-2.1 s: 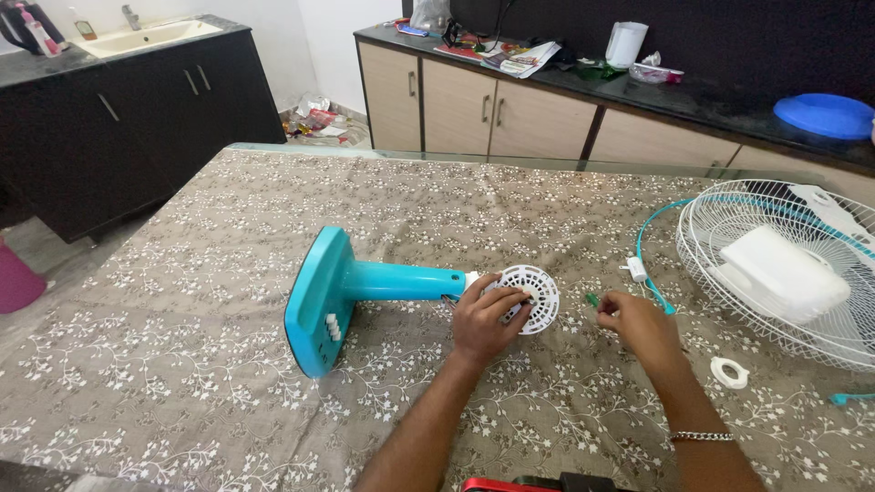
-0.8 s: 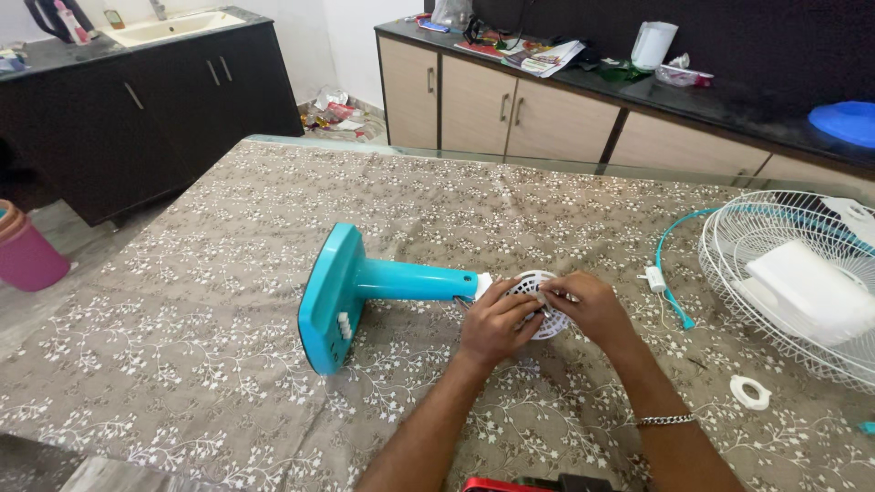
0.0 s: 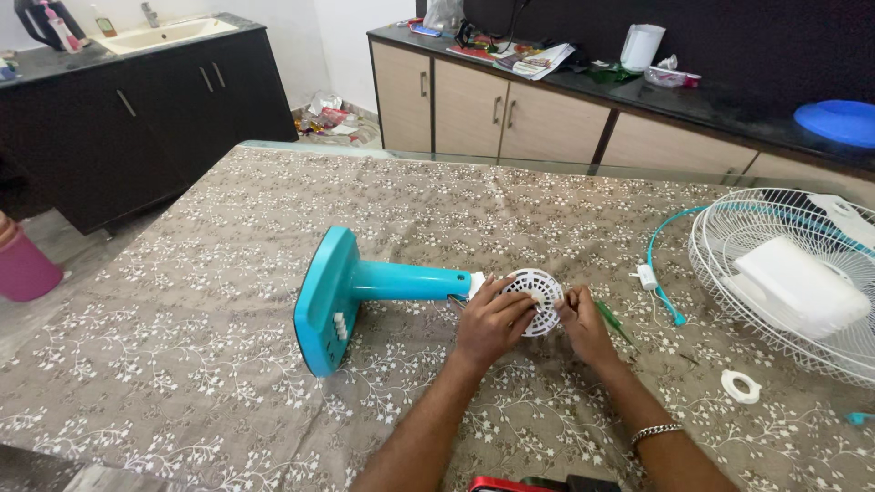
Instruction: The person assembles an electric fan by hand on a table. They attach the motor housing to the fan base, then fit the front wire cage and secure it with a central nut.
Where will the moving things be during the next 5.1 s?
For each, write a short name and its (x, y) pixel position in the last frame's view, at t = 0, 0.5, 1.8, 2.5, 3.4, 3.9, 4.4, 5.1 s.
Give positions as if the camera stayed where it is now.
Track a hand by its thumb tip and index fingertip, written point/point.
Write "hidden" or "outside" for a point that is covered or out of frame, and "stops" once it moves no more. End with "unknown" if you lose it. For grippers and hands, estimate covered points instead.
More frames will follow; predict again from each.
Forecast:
right hand: (560, 303)/(567, 306) (550, 310)/(563, 306) (591, 291)/(580, 290) (555, 291)/(550, 278) (539, 308)/(540, 294) stops

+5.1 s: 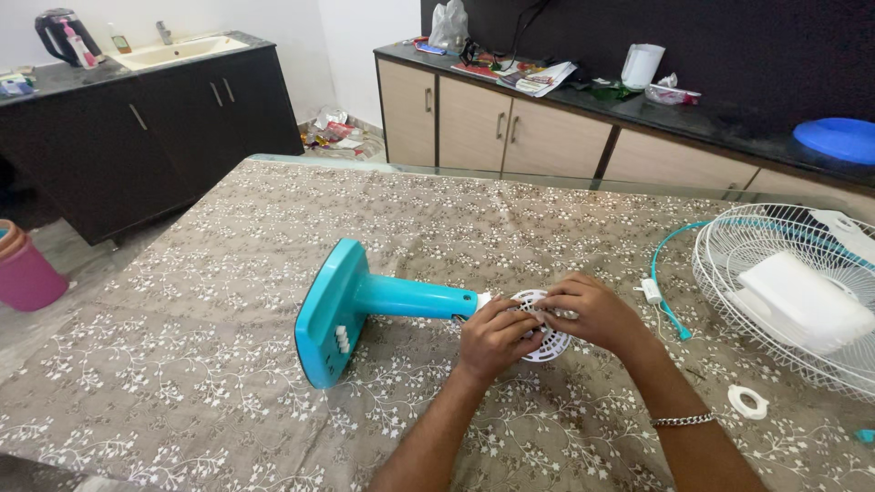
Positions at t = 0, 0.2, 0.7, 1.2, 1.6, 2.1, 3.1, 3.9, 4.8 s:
green-handled screwdriver: hidden hidden hidden hidden hidden hidden (617, 332) (605, 274) (568, 308)
right hand: (544, 320)/(541, 306) (544, 321)/(542, 307) (549, 320)/(538, 312) (543, 317)/(543, 306) (547, 317)/(551, 306) (544, 318)/(538, 306) (626, 309)/(634, 306) (609, 276)/(604, 270) (559, 311)/(564, 300)

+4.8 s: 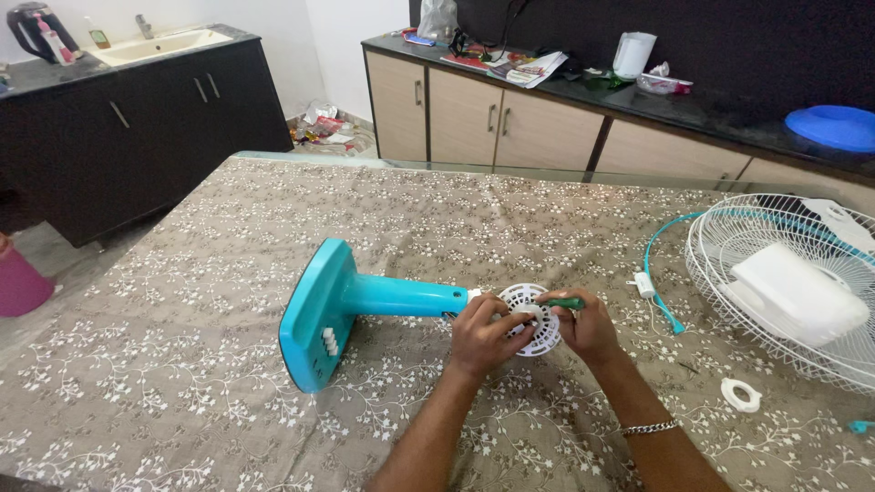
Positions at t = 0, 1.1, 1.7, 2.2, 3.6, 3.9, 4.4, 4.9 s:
right hand: (550, 306)/(556, 294) (539, 307)/(530, 295) (545, 313)/(538, 301) (536, 307)/(538, 294) (532, 315)/(534, 305) (540, 309)/(535, 300) (526, 323)/(528, 315) (535, 320)/(537, 309)

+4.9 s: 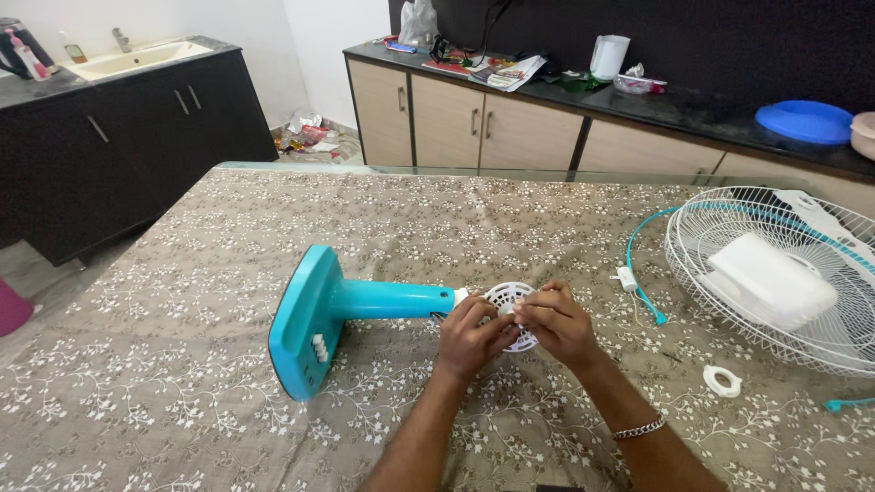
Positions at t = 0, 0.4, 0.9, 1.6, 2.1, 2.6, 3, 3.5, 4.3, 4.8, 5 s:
green-handled screwdriver: hidden hidden hidden (544, 286) (614, 325) (625, 342) (621, 342) (593, 298) (558, 322) (559, 327) (550, 335)
right hand: (518, 319)/(519, 309) (524, 315)/(519, 303) (521, 317)/(514, 308) (531, 295)/(538, 277) (602, 348)/(605, 342) (614, 362)/(618, 351) (615, 354)/(621, 352) (572, 301)/(571, 297) (541, 325)/(538, 316) (541, 325)/(542, 311) (533, 328)/(538, 316)

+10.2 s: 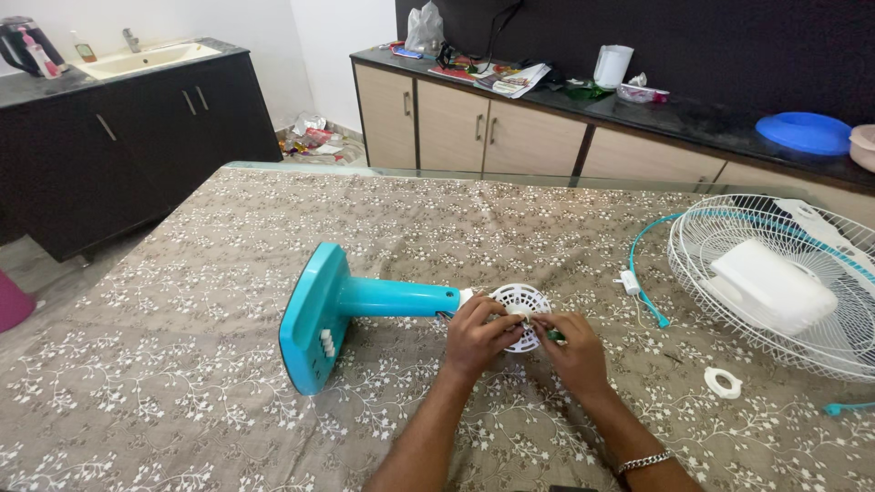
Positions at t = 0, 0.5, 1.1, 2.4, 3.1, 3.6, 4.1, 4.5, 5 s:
green-handled screwdriver: (554, 335) (556, 338) (552, 334) (555, 343) (553, 339) (554, 340) (555, 341) (558, 337) (598, 311)
right hand: (536, 329)/(536, 316) (539, 331)/(541, 316) (536, 327)/(543, 318) (535, 331)/(539, 317) (536, 328)/(544, 320) (536, 329)/(542, 319) (537, 332)/(541, 318) (536, 331)/(547, 321) (590, 316)/(582, 293)

